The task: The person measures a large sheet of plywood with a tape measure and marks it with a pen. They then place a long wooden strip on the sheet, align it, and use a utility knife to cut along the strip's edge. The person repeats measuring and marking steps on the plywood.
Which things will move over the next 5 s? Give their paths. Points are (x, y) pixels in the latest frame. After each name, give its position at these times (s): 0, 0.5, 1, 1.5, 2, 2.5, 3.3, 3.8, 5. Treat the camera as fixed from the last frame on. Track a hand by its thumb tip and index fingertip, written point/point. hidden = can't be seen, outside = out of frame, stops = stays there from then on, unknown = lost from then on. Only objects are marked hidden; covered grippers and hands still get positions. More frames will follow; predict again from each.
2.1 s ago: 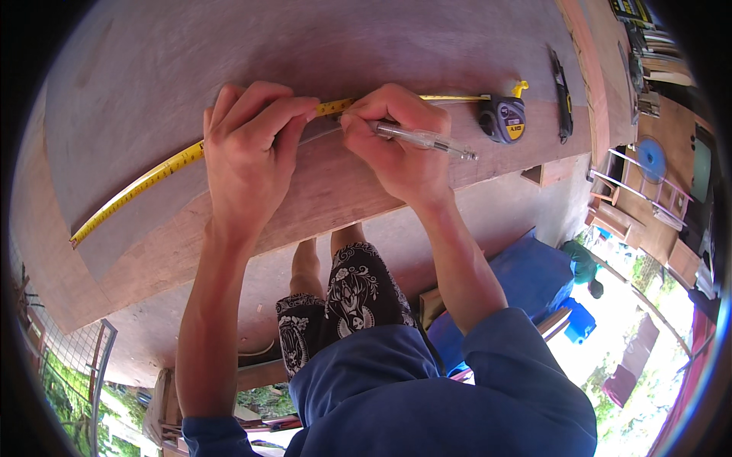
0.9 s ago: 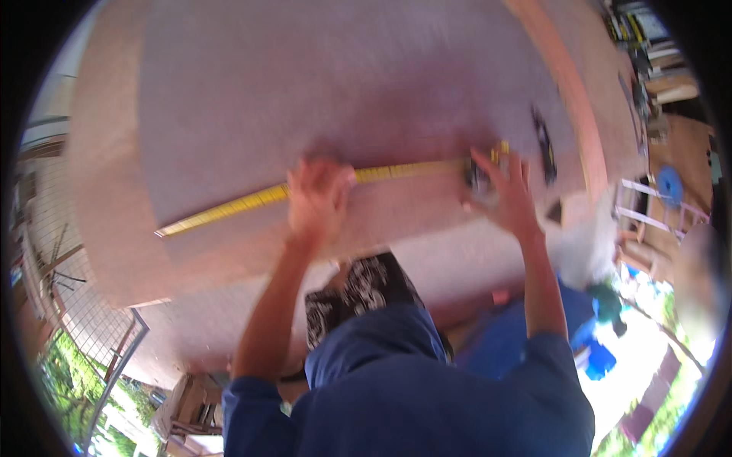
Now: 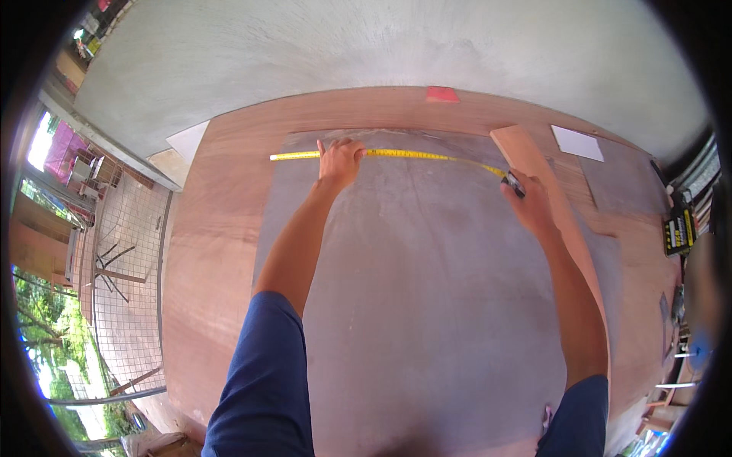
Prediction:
yellow tape measure with grey case: (514, 183) (492, 172) (485, 172) (490, 171) (492, 192) (493, 177) (501, 176) (487, 179) (497, 179)
clear pen: hidden (488, 172) (479, 175) (489, 174) (496, 195) (489, 182) (435, 142) (438, 137) (449, 146)
left hand: (359, 153)/(361, 153) (364, 139)/(365, 136) (383, 137)/(385, 134) (383, 138)/(386, 134) (385, 156)/(386, 155) (391, 140)/(393, 139) (396, 143)/(397, 141) (407, 141)/(408, 137) (406, 144)/(407, 142)
right hand: (504, 189)/(512, 173) (482, 173)/(493, 157) (474, 179)/(488, 158) (481, 176)/(492, 158) (485, 196)/(493, 176) (485, 184)/(494, 163) (439, 150)/(443, 145) (438, 146)/(443, 142) (428, 146)/(432, 151)

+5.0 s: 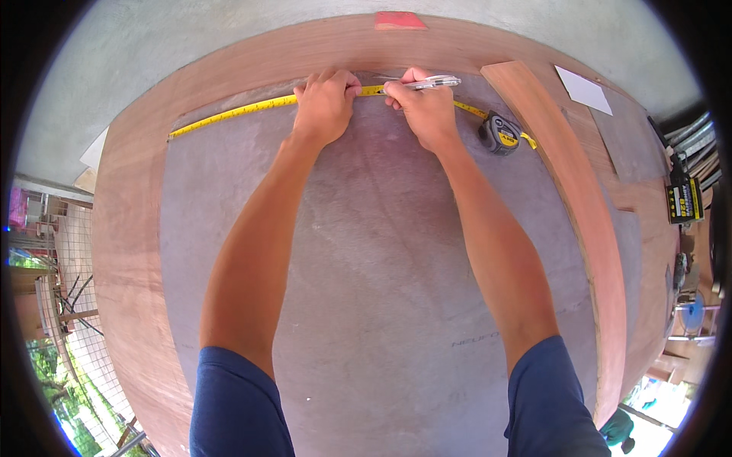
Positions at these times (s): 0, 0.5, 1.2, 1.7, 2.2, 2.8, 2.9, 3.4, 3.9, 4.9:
yellow tape measure with grey case: (500, 134) (501, 131) (499, 132) (499, 132) (499, 131) (500, 131) (498, 131) (494, 149) outside (611, 393)
left hand: (353, 89)/(353, 87) (351, 87)/(355, 86) (350, 87)/(354, 86) (353, 86)/(353, 84) (352, 86)/(352, 84) (351, 85)/(352, 85) (350, 86)/(351, 84) (315, 137)/(317, 131) outside outside
right hand: (388, 88)/(396, 95) (389, 86)/(397, 96) (386, 87)/(395, 97) (385, 88)/(396, 97) (385, 86)/(394, 96) (385, 86)/(398, 96) (388, 83)/(396, 93) (469, 166)/(487, 135) outside/(508, 456) (607, 397)/(605, 397)

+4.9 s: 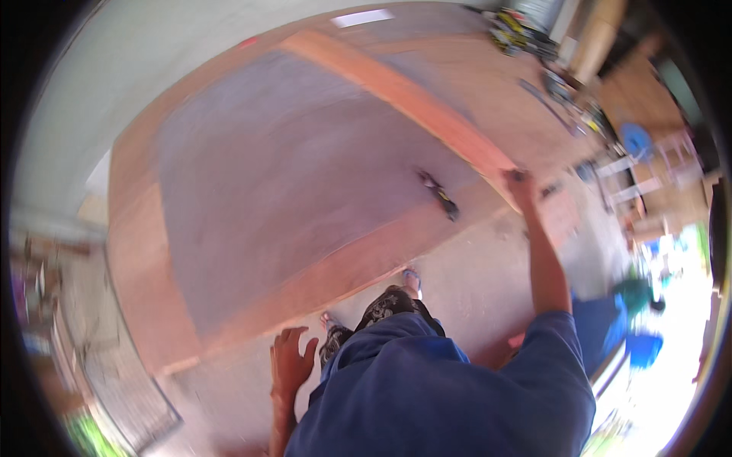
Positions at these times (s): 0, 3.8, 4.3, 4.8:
yellow tape measure with grey case: (517, 177) (517, 141) stops
right hand: (501, 172)/(509, 179) outside outside (445, 307)/(444, 296)

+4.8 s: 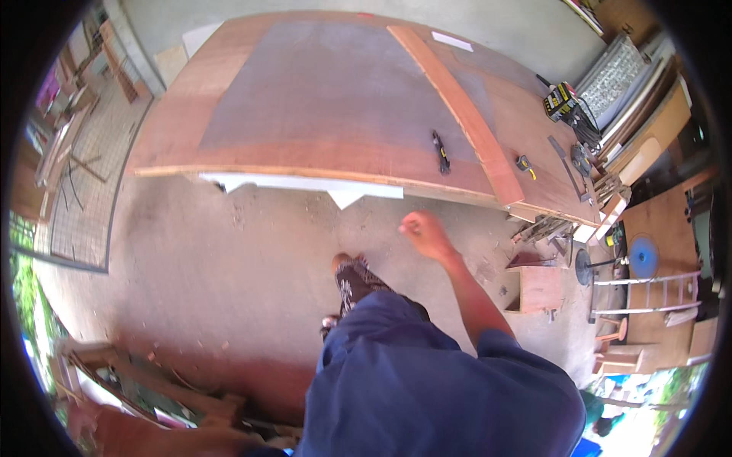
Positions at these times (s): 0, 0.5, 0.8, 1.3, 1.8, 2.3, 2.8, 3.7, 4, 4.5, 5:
black utility knife: (440, 153) (440, 153) (412, 148) (416, 153) (406, 159) (402, 162) (417, 146) stops
long wooden strip: (460, 105) (460, 105) (460, 105) (460, 105) (460, 105) (460, 105) (460, 105) (415, 60) (384, 49) (346, 55) (325, 60)
left hand: (106, 375)/(104, 355) (286, 355)/(293, 363) (222, 328)/(224, 329) (240, 50)/(246, 44) (371, 102)/(382, 88) (368, 103)/(381, 89) (370, 108)/(381, 94) (381, 107)/(389, 101) (356, 72)/(361, 64) (315, 64)/(315, 57) (314, 58)/(312, 55)
right hand: (401, 228)/(405, 221) (437, 162)/(451, 159) (412, 159)/(422, 154) (409, 162)/(426, 163) (398, 171)/(416, 172) (394, 174)/(412, 175) (403, 158)/(437, 161) (417, 77)/(439, 64) (354, 69)/(383, 54) (324, 84)/(344, 67) (304, 89)/(322, 72)

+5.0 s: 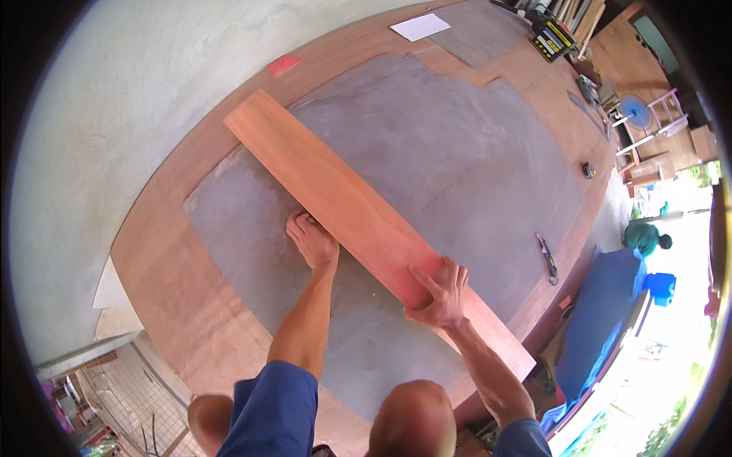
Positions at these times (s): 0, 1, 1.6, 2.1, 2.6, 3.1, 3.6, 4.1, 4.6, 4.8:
long wooden strip: (360, 223) (387, 260) (383, 261) (367, 248) (389, 290) (406, 293) (408, 299) (411, 304) stops
left hand: (319, 218)/(305, 212) (311, 209)/(299, 190) (311, 209)/(299, 191) (319, 216)/(300, 201) (296, 208)/(283, 192) (293, 193)/(282, 179) (293, 195)/(283, 179) (295, 199)/(284, 182) (287, 196)/(278, 179) (286, 196)/(280, 178)
right hand: (414, 306)/(412, 268) (451, 368)/(476, 331) (451, 367)/(474, 333) (454, 365)/(475, 337) (448, 367)/(471, 335) (470, 359)/(500, 335) (505, 342)/(500, 350) (504, 347)/(503, 352) stops

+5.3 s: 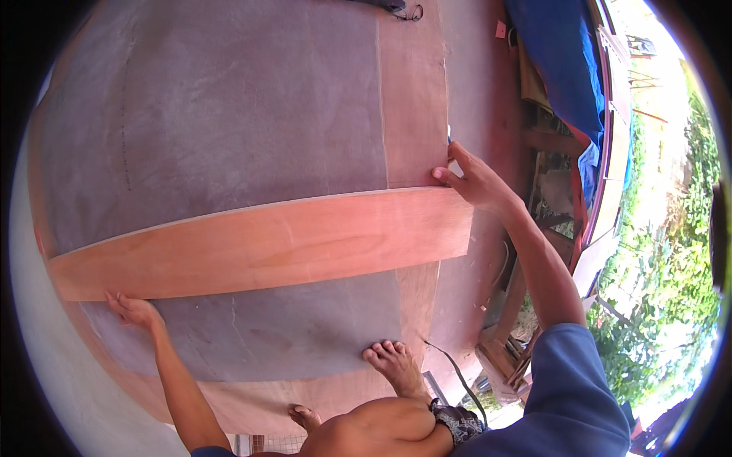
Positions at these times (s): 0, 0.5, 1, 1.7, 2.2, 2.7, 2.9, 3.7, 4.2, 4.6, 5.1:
right hand: (432, 170)/(445, 162) (433, 172)/(443, 160) (448, 202)/(445, 184) stops

